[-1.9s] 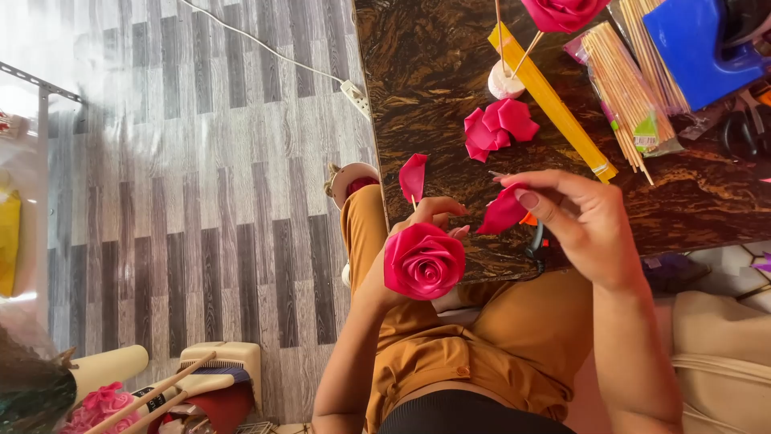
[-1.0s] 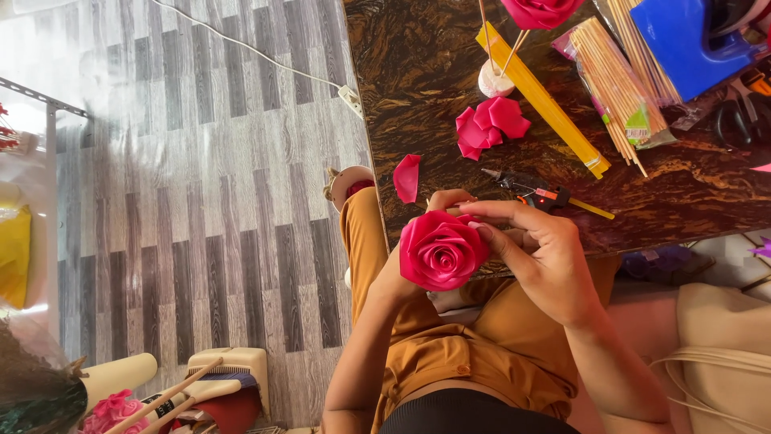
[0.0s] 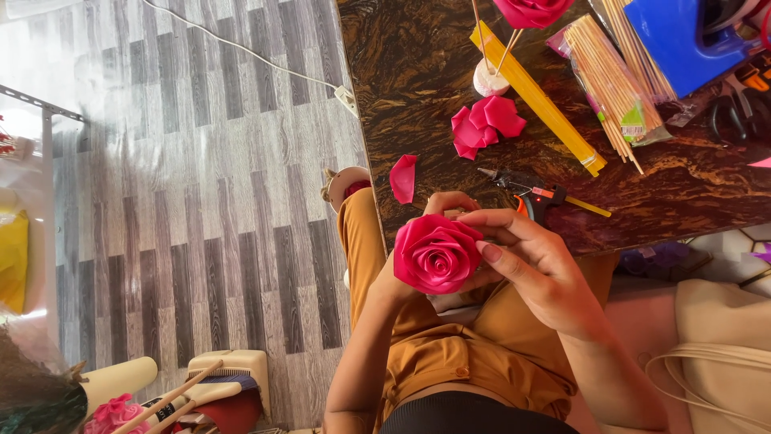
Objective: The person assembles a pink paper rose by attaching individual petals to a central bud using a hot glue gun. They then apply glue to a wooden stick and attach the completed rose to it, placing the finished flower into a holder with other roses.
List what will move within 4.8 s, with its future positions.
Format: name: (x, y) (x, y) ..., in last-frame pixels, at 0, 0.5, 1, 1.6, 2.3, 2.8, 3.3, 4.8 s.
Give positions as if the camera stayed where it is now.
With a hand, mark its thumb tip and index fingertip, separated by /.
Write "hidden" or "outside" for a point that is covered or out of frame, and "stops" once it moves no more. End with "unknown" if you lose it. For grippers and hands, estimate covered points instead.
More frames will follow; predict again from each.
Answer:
pink rose on a wooden stick: (435, 256) (437, 256) (442, 262) (443, 273) (446, 269) (426, 267) (409, 264) (373, 227)
single pink petal: (473, 244) (477, 248) (479, 250) (479, 256) (483, 253) (464, 240) (485, 229) (448, 195)
left hand: (494, 275)/(478, 218) (472, 242)/(478, 215) (496, 281)/(473, 212) (489, 278)/(468, 215) (494, 292)/(471, 219) (492, 281)/(466, 224) (478, 257)/(460, 226) (431, 206)/(429, 199)
right hand: (484, 249)/(460, 220) (497, 257)/(464, 225) (502, 251)/(466, 217) (511, 256)/(468, 231) (518, 274)/(475, 235) (475, 262)/(477, 228) (479, 248)/(505, 184) (504, 214)/(550, 214)

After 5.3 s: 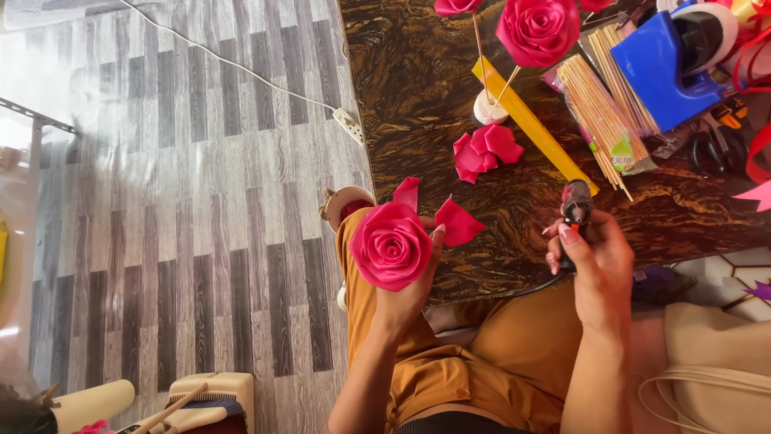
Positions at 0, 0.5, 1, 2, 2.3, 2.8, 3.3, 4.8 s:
pink rose on a wooden stick: (392, 246) (393, 257) (392, 258) (392, 264) (393, 265) (393, 265) (392, 267) (378, 260)
single pink petal: (458, 223) (456, 229) (456, 230) (455, 235) (454, 235) (453, 236) (453, 237) (442, 234)
black and orange hot glue gun: (575, 217) (551, 211) (537, 206) (537, 205) (536, 203) (538, 203) (537, 203) (543, 216)
left hand: (442, 232)/(437, 229) (438, 238)/(432, 236) (435, 240)/(426, 239) (435, 244)/(425, 244) (435, 244)/(423, 245) (435, 245)/(422, 247) stops
right hand: (566, 230)/(571, 224) (536, 230)/(565, 226) (526, 223)/(554, 235) (524, 224)/(556, 233) (525, 221)/(555, 229) (531, 221)/(557, 228) (527, 222)/(556, 221) (539, 228)/(562, 232)

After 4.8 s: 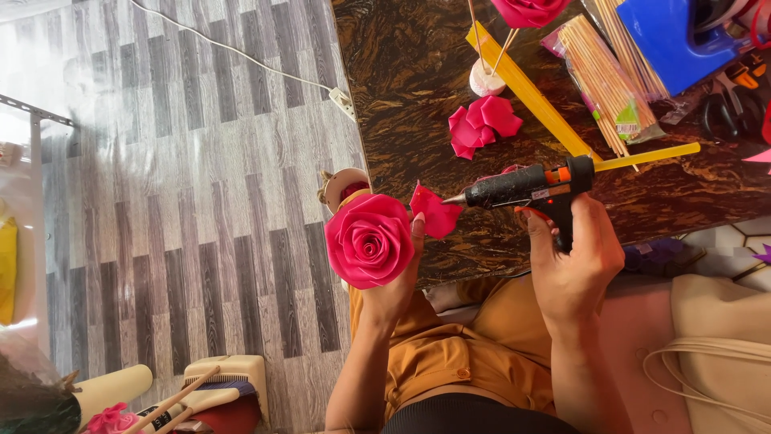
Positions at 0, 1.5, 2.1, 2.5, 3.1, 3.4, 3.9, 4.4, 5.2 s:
pink rose on a wooden stick: (370, 241) (354, 229) (353, 229) (348, 231) (339, 242) (343, 239) (363, 245) (415, 261) (395, 252)
single pink petal: (434, 212) (414, 211) (411, 212) (409, 212) (411, 214) (415, 209) (445, 212) (494, 224) (512, 213)
black and orange hot glue gun: (537, 189) (531, 196) (528, 200) (527, 206) (517, 183) (512, 187) stops
left hand: (430, 222)/(411, 230) (398, 217)/(408, 241) (389, 220)/(415, 243) (386, 218)/(416, 242) (382, 220)/(416, 248) (391, 219)/(419, 246) (425, 222)/(423, 219) (462, 239)/(464, 232) (452, 242)/(452, 235)
right hand: (533, 201)/(557, 205) (526, 206)/(549, 213) (525, 215)/(547, 222) (524, 218)/(546, 224) (507, 201)/(542, 187) (507, 209)/(539, 196) (515, 222)/(529, 215) (485, 239)/(482, 221) (524, 225)/(525, 217)

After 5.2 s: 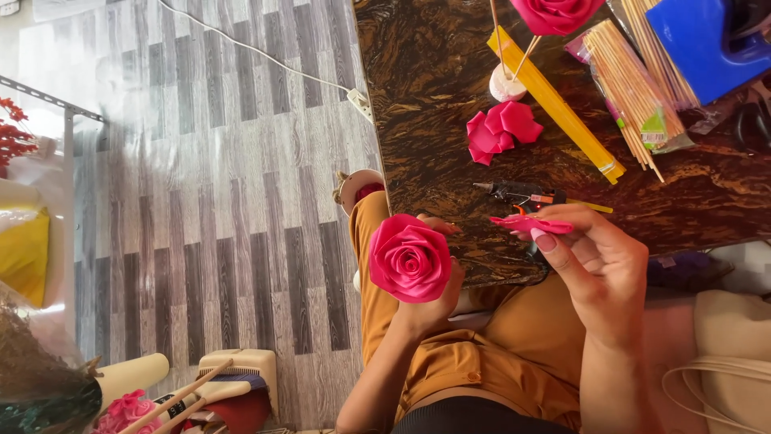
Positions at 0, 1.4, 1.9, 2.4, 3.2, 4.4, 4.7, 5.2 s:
pink rose on a wooden stick: (410, 258) (422, 269) (428, 272) (436, 275) (439, 283) stops
single pink petal: (530, 224) (488, 251) (484, 256) (485, 257) (487, 260) (491, 268) stops
left hand: (468, 250)/(468, 243) (465, 257)/(461, 248) (467, 265)/(459, 254) (472, 260)/(461, 251) (479, 268)/(462, 255) (483, 272)/(460, 257) (484, 274)/(459, 259) (485, 279)/(457, 262)
right hand: (542, 236)/(544, 229) (503, 244)/(497, 223) (491, 255)/(486, 227) (491, 258)/(482, 231) (494, 264)/(479, 237) (504, 264)/(483, 244) (498, 266)/(482, 245) (496, 272)/(482, 254)

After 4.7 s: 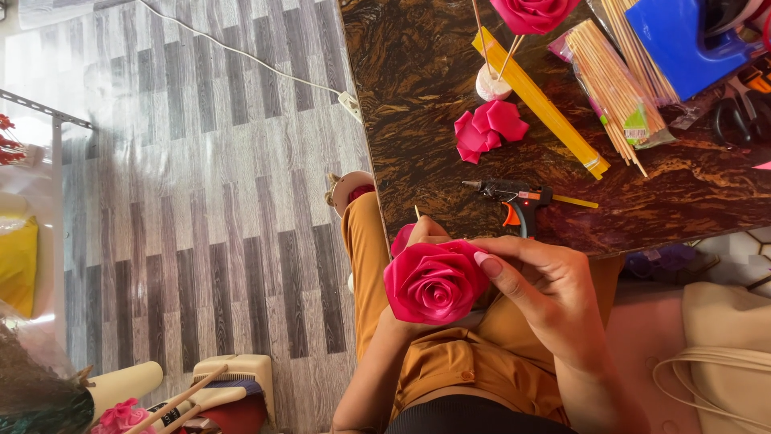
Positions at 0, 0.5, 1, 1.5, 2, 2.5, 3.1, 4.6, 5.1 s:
pink rose on a wooden stick: (431, 283) (431, 282) (429, 282) (428, 282) (432, 285) (435, 301) (439, 309) (438, 284) (426, 279)
single pink petal: (473, 265) (473, 264) (473, 264) (470, 256) (471, 259) (478, 273) (480, 289) (475, 261) hidden
left hand: (471, 272)/(447, 257) (472, 277)/(445, 261) (478, 279)/(448, 261) (481, 277)/(448, 258) (486, 278)/(449, 258) (466, 277)/(448, 263) (462, 277)/(454, 267) (461, 259)/(445, 254) (468, 286)/(448, 280)
right hand: (483, 262)/(467, 242) (481, 269)/(467, 251) (483, 273)/(470, 251) (474, 295)/(466, 255) (467, 299)/(466, 258) (495, 286)/(477, 250) (488, 295)/(473, 273) (480, 296)/(480, 249) (495, 297)/(480, 269)

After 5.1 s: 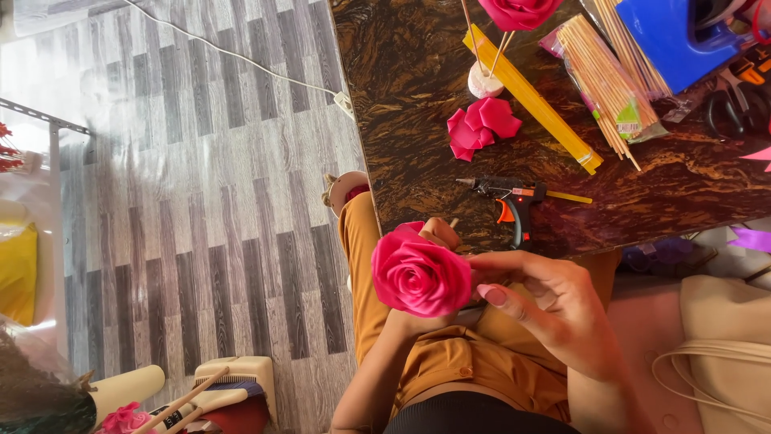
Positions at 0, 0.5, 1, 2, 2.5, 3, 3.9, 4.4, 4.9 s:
pink rose on a wooden stick: (420, 275) (429, 284) (436, 287) (421, 281) (413, 269) (431, 258) (435, 261) (440, 256) (436, 244)
left hand: (462, 280)/(442, 276) (462, 273)/(448, 268) (456, 259)/(446, 259) (460, 254)/(451, 253) (455, 241)/(449, 239) (416, 239)/(413, 235) (459, 247)/(456, 237) (478, 277)/(477, 260) (474, 283)/(482, 260)
right hand: (486, 290)/(471, 262) (479, 297)/(458, 276) (467, 283)/(457, 266) (508, 287)/(456, 272) (462, 280)/(458, 264) (466, 279)/(466, 278) (473, 280)/(461, 279) (475, 274)/(456, 257) (470, 288)/(448, 285)

